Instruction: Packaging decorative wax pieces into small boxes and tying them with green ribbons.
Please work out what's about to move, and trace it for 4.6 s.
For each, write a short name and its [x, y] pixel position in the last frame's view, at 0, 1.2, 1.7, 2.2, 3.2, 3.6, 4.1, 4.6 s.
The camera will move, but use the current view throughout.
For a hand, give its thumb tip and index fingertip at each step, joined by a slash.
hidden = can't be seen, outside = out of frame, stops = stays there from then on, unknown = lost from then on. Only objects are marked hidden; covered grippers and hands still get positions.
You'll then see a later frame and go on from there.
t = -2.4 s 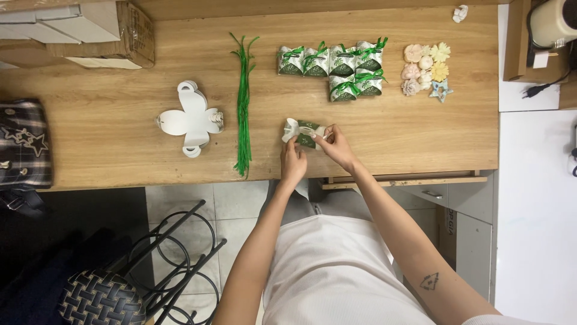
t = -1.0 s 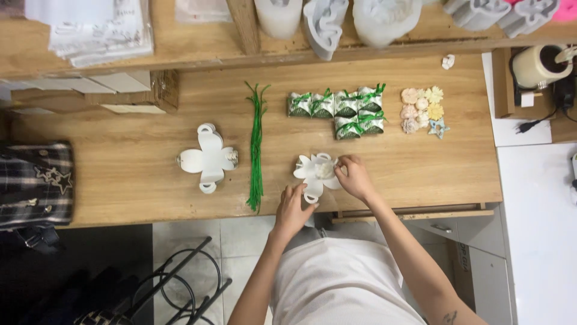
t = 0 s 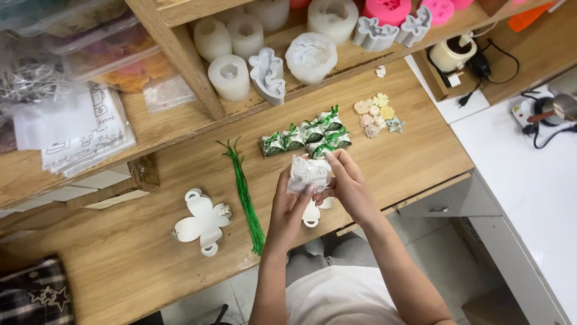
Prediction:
small printed plastic bag: [309, 175] [379, 169] [419, 159] [421, 160] [378, 156] [386, 154] [387, 148] [361, 164]
white wax flower: hidden hidden hidden hidden hidden [390, 150] [387, 134] [363, 157]
left hand: [313, 189]/[304, 162] [387, 180]/[375, 167] [421, 169]/[405, 157] [432, 170]/[416, 156] [378, 166]/[367, 149] [361, 154]/[365, 150] [384, 144]/[362, 117] [336, 157]/[344, 141]
right hand: [332, 158]/[322, 163] [407, 175]/[415, 152] [452, 171]/[457, 146] [453, 158]/[457, 142] [428, 143]/[427, 136] [415, 150]/[413, 140] [416, 163]/[423, 166] [365, 188]/[379, 159]

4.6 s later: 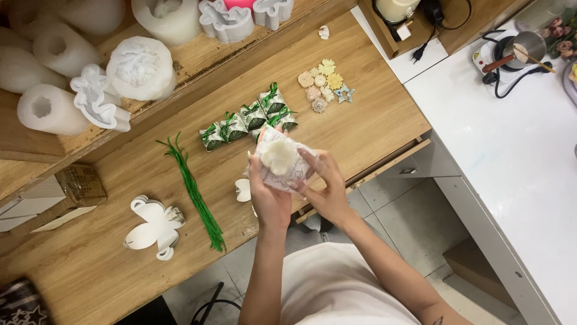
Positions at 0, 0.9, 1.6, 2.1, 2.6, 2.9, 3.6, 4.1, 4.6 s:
small printed plastic bag: [282, 160] [277, 171] [241, 215] [242, 223] [247, 221] [250, 222] [305, 188] [306, 181] [313, 170]
white wax flower: [279, 154] [290, 163] [336, 116] [328, 108] [329, 109] [330, 116] stops
left hand: [250, 158]/[264, 134] [249, 174]/[254, 152] [218, 223]/[225, 205] [218, 233]/[224, 215] [222, 229]/[228, 211] [226, 229]/[233, 212] [291, 178]/[294, 177] [287, 168]/[293, 176] [302, 171]/[306, 177]
right hand: [291, 184]/[301, 152] [284, 188]/[289, 162] [330, 131]/[340, 120] [317, 125]/[330, 113] [319, 126]/[331, 113] [322, 128]/[339, 111] [305, 164]/[310, 173] [312, 151]/[313, 163] [325, 137]/[318, 149]

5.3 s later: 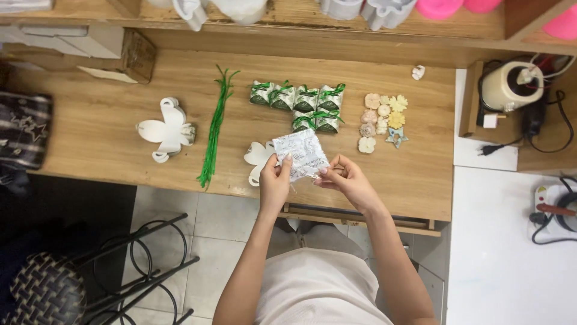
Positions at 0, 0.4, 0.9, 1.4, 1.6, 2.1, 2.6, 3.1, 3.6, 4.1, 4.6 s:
green and white petal-fold paper box: [259, 159] [259, 159] [259, 159] [259, 159] [259, 159] [259, 159] [259, 159] [259, 159] [259, 159] [259, 159] [286, 169]
small printed plastic bag: [300, 154] [279, 157] [252, 165] [213, 180] [192, 178] [194, 160] [202, 172] [151, 159] [143, 156] [134, 148] [139, 152]
left hand: [289, 157]/[291, 159] [267, 162]/[261, 150] [252, 183]/[248, 159] [186, 169]/[198, 166] [167, 164]/[195, 168] [173, 170]/[176, 150] [182, 171]/[184, 158] [137, 161]/[135, 151] [152, 151]/[145, 137] [137, 149]/[123, 136] [273, 177]/[277, 155]
right hand: [325, 170]/[328, 170] [300, 180]/[297, 154] [274, 166]/[273, 158] [210, 161]/[206, 155] [195, 165]/[185, 159] [210, 150]/[214, 146] [209, 155]/[215, 164] [219, 144]/[220, 157] [236, 159]/[233, 170] [304, 157]/[305, 164] [306, 180]/[318, 166]

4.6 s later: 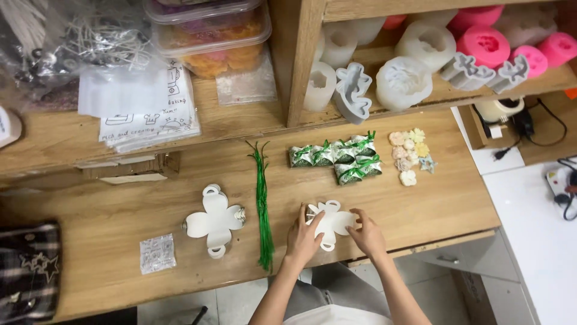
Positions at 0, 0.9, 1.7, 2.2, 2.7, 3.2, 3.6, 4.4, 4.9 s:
green and white petal-fold paper box: [330, 222] [234, 212] [217, 208] [219, 206] [225, 211] stops
green and white petal-fold paper box: [347, 172] [347, 172] [347, 172] [347, 172] [346, 174] [345, 191] [350, 206] [347, 214] [345, 212]
green ribbon: [350, 172] [350, 172] [350, 172] [350, 172] [348, 171] [345, 181] [351, 210] [348, 219] [347, 218]
left hand: [321, 233]/[318, 210] [200, 216]/[196, 199] [196, 211]/[193, 200] [220, 202]/[212, 189] [317, 240]/[314, 229] [344, 238]/[338, 228] [349, 225]/[339, 210] [348, 224]/[339, 214] [339, 221]/[335, 215]
right hand: [348, 227]/[354, 211] [267, 213]/[265, 198] [236, 209]/[239, 197] [312, 185]/[313, 177] [356, 175]/[353, 164] [358, 178]/[357, 178] [360, 208]/[357, 204] [359, 221]/[359, 213] [361, 222]/[361, 220]

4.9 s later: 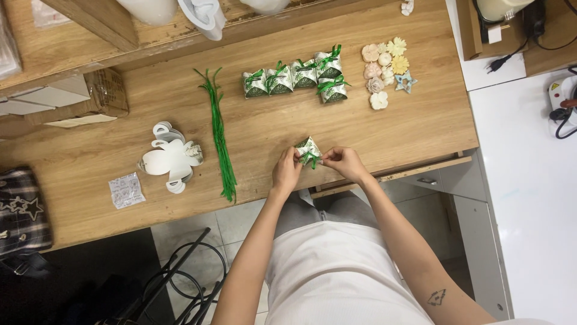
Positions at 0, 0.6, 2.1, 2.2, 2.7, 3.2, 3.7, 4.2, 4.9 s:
green and white petal-fold paper box: [307, 152] [313, 149] [328, 148] [332, 146] [335, 158] [333, 172] [334, 173] [334, 163] [293, 141]
green ribbon: [310, 158] [311, 152] [327, 156] [328, 158] [330, 169] [328, 176] [329, 175] [332, 157] [409, 106]
left hand: [301, 161]/[296, 156] [302, 154]/[302, 142] [313, 155]/[332, 134] [314, 154]/[337, 130] [323, 169]/[352, 138] [327, 178]/[348, 146] [325, 183]/[349, 149] [319, 177]/[340, 139] [289, 156]/[286, 131]
right hand: [322, 162]/[323, 159] [319, 161]/[322, 160] [348, 151]/[345, 144] [348, 158]/[344, 149] [347, 178]/[340, 165] [345, 182]/[339, 170] [344, 179]/[339, 167] [358, 150]/[357, 142] [437, 111]/[437, 110]

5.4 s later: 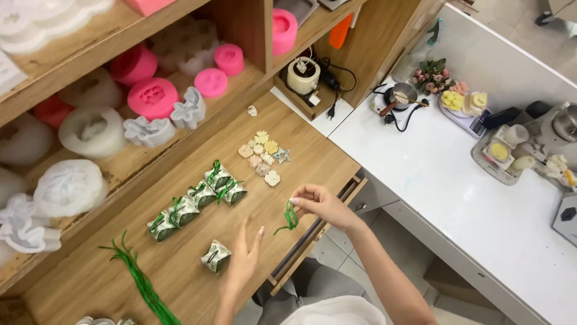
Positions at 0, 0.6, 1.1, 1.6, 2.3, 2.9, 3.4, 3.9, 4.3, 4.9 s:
green and white petal-fold paper box: [215, 256] [215, 256] [215, 256] [215, 256] [215, 256] [215, 256] [210, 243] [237, 240] [252, 236] [245, 236]
green ribbon: [289, 217] [296, 224] [250, 252] [163, 293] [160, 271] hidden hidden hidden hidden hidden
left hand: [259, 233]/[243, 216] [274, 215]/[296, 224] [237, 262]/[247, 268] outside [197, 324]/outside [205, 313]/[213, 315] [239, 263]/[243, 269] [243, 255]/[248, 259] [240, 243]/[243, 248] [240, 240]/[245, 246]
right hand: [295, 199]/[292, 200] [294, 211]/[295, 212] [255, 241]/[260, 242] [158, 248]/[167, 247] [128, 232]/[135, 218] [149, 190]/[148, 192] [213, 247]/[202, 237] [238, 231]/[238, 231] [246, 238]/[246, 232] [237, 237]/[239, 227]

